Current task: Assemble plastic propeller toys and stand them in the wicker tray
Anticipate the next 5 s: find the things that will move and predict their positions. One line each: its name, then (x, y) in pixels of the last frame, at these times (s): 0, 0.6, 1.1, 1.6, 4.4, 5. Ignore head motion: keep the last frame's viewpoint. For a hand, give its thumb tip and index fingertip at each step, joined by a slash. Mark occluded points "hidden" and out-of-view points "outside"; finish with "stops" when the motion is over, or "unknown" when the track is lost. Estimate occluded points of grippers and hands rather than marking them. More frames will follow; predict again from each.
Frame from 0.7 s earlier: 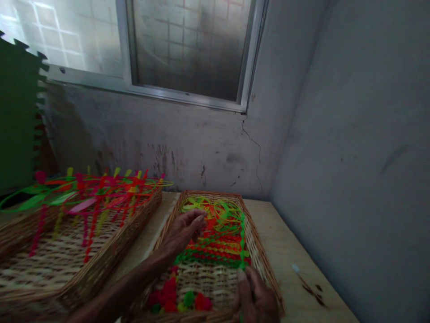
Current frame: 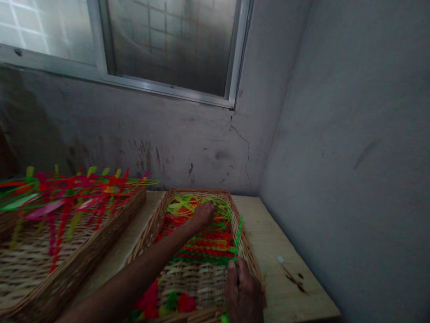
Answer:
green ringed propeller: hidden hidden (219, 210) (214, 226) (215, 203) hidden
left hand: (212, 214)/(216, 213) (215, 212)/(216, 208) (207, 221)/(208, 225) (193, 212)/(194, 215) (204, 207)/(208, 209) (195, 226)/(197, 230)
right hand: (233, 265)/(230, 263) (233, 265)/(230, 263) (233, 265)/(229, 265) (234, 261)/(230, 262) (238, 265)/(233, 276) (239, 265)/(235, 270)

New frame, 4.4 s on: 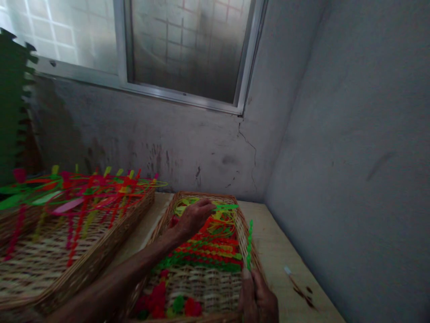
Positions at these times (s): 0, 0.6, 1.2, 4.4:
green twisted plastic stick: (249, 250) (252, 251) (252, 251) (211, 246)
left hand: (212, 211)/(216, 213) (202, 230)/(204, 234) (202, 224)/(203, 230) (189, 203)/(196, 198)
right hand: (246, 272)/(240, 283) (247, 272)/(242, 277) (248, 272)/(241, 277) (219, 269)/(217, 259)

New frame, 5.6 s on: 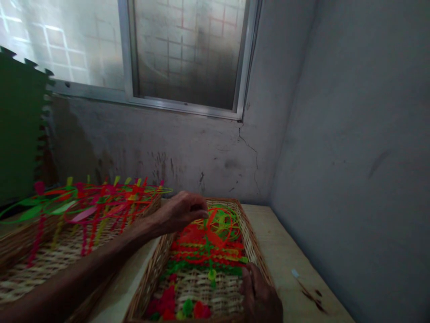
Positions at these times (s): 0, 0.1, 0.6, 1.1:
orange ringed propeller: (207, 233) (207, 236) (210, 248) (211, 257)

